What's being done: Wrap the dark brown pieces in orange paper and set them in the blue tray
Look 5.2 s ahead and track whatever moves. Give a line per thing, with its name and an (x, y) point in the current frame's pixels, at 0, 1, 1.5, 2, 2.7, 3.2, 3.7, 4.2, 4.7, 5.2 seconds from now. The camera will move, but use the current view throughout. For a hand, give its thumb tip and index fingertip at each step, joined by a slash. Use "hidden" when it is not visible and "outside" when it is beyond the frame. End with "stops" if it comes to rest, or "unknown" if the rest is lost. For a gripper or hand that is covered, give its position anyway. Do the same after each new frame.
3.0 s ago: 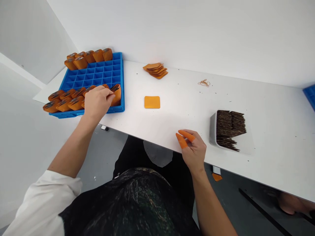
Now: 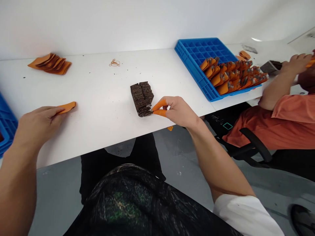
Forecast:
orange paper pouch: (66, 108) (67, 111) (67, 108) (72, 127) (86, 131) (81, 136) (75, 139) (68, 143) (69, 144) (65, 146)
flat dark brown piece: hidden hidden (148, 109) (129, 109) (77, 137) (86, 129) (77, 138) (71, 144) (73, 146) (68, 144)
left hand: (63, 112)/(64, 108) (65, 119)/(61, 116) (58, 113)/(59, 112) (75, 132)/(67, 140) (86, 139)/(78, 146) (86, 140)/(84, 142) (67, 146)/(70, 145) (61, 151)/(62, 148) (67, 151)/(64, 149) (59, 153)/(56, 152)
right hand: (155, 111)/(152, 111) (151, 112)/(150, 114) (152, 109)/(152, 109) (137, 108)/(140, 105) (93, 132)/(90, 134) (94, 132)/(88, 127) (88, 134)/(85, 135) (83, 137)/(77, 140) (84, 139)/(78, 142) (83, 140)/(79, 142)

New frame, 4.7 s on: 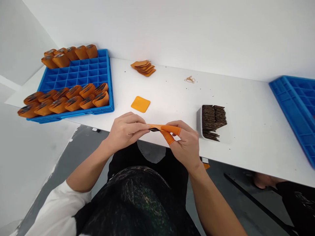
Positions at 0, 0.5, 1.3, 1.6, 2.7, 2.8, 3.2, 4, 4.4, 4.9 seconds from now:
orange paper pouch: (155, 127) (154, 127) (156, 127) (154, 126) (93, 89) (91, 87) (94, 91) (97, 94) (100, 95) (101, 94)
left hand: (149, 131)/(150, 129) (147, 129)/(148, 128) (151, 131)/(153, 130) (152, 130)/(153, 129) (89, 87)/(90, 83) (88, 86)/(88, 81) (93, 86)/(94, 85) (98, 93)/(99, 94) (96, 95)/(99, 92) (95, 97)/(96, 94)
right hand: (164, 129)/(159, 129) (163, 129)/(159, 129) (163, 129)/(159, 128) (160, 128)/(158, 127) (167, 126)/(167, 126) (167, 126)/(167, 126) (167, 126)/(167, 126) stops

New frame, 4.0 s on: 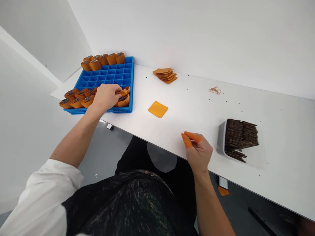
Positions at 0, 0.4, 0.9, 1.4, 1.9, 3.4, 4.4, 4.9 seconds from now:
left hand: (122, 94)/(122, 95) (120, 95)/(122, 93) (119, 97)/(120, 95) (117, 98)/(118, 98) (129, 97)/(124, 102) (162, 118)/(161, 112) (159, 118)/(160, 117) (159, 119)/(158, 116)
right hand: (184, 135)/(183, 134) (183, 135)/(182, 135) (183, 135)/(181, 135) (183, 136)/(181, 136) (183, 136)/(181, 136) (254, 160)/(248, 156) (248, 154)/(241, 152) (248, 154)/(240, 154)

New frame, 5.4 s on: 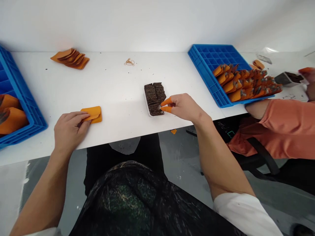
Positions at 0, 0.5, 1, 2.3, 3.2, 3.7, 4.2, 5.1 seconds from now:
orange paper pouch: (91, 112) (91, 113) (90, 112) (83, 134) (90, 144) (94, 149) (115, 143) (112, 152)
flat dark brown piece: hidden hidden hidden (140, 145) (110, 178) (147, 178) (120, 188) (122, 169)
left hand: (89, 119)/(89, 115) (89, 118)/(88, 116) (89, 119)/(88, 115) (87, 138)/(89, 138) unknown
right hand: (163, 108)/(161, 108) (167, 102)/(164, 101) (166, 101)/(163, 98) (145, 144)/(149, 140) (124, 183)/(119, 163) (154, 188)/(154, 168) (127, 190)/(132, 188) (125, 173)/(128, 161)

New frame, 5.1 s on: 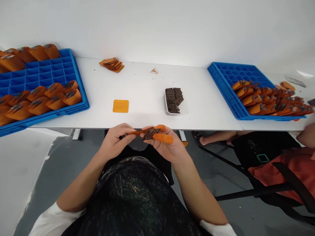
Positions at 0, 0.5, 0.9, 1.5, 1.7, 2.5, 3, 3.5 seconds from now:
orange paper pouch: (135, 132) (139, 129) (140, 128) (138, 127) (137, 127) (141, 130) (140, 130) (137, 131)
flat dark brown piece: (151, 134) (162, 130) (145, 130) (140, 129) (138, 127) hidden hidden hidden
left hand: (135, 135)/(140, 136) (136, 134)/(130, 138) (135, 132)/(130, 136) (135, 132)/(135, 133) (133, 131)/(134, 131) (131, 132)/(133, 132) (132, 133)/(135, 134) (131, 135)/(133, 135)
right hand: (154, 134)/(154, 131) (165, 132)/(169, 130) (150, 130)/(154, 132) (151, 130)/(149, 137) (153, 130)/(148, 136) (151, 128)/(148, 128) (151, 129)/(146, 129) (143, 132)/(140, 132)

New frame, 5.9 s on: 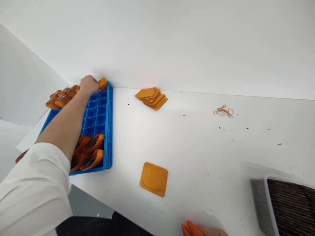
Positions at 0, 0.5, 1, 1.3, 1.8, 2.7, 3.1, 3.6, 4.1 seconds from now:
orange paper pouch: (154, 179) (154, 179) (151, 180) (151, 174) (152, 174) (153, 174) (153, 174) (149, 172) (154, 223)

